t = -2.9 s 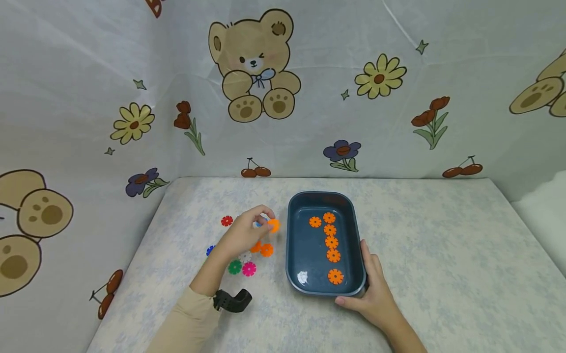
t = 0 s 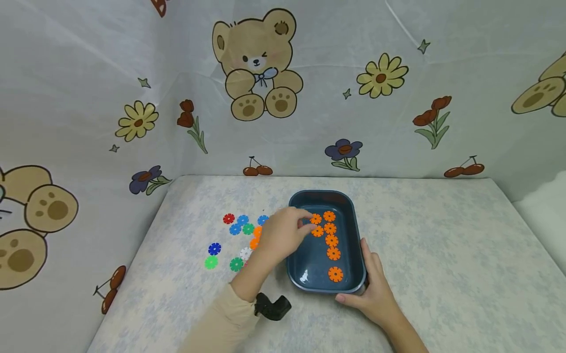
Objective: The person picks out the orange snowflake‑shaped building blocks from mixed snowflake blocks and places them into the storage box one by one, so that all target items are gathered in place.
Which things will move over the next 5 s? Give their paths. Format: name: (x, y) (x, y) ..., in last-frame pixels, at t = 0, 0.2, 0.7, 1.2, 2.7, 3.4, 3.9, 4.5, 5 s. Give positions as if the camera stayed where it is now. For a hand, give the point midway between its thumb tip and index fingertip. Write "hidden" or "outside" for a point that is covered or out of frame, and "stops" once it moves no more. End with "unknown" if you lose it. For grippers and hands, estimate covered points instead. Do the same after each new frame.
orange snowflake block: (269, 248) (269, 248) (269, 247) (267, 245) (319, 242) stops
left hand: (317, 224) (287, 222) (273, 249) (273, 250) (327, 243) (324, 241) (327, 227) (267, 231) (260, 245)

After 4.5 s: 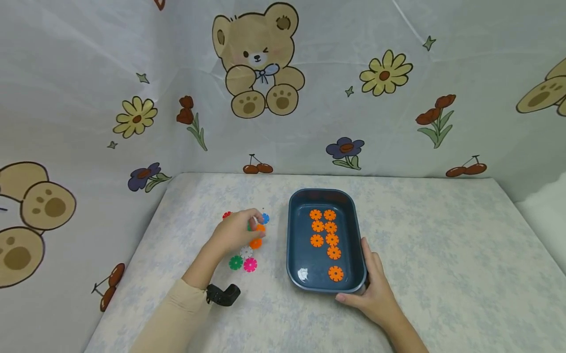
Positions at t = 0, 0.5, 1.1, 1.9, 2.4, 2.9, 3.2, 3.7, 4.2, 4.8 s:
orange snowflake block: (256, 243) (256, 241) (256, 243) (299, 235) (317, 247) (319, 255) stops
left hand: (267, 230) (260, 244) (260, 244) (306, 233) (325, 245) (328, 256) (326, 256) (324, 255) (310, 222) (263, 232)

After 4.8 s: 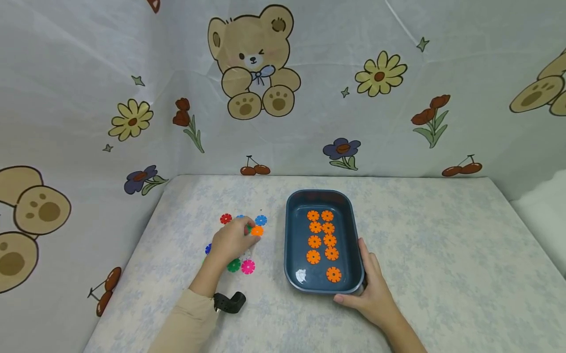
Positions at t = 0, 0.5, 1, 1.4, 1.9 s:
orange snowflake block: (257, 231) (260, 234) (266, 232) (296, 245) (312, 266)
left hand: (261, 234) (263, 237) (271, 231) (300, 243) (319, 266)

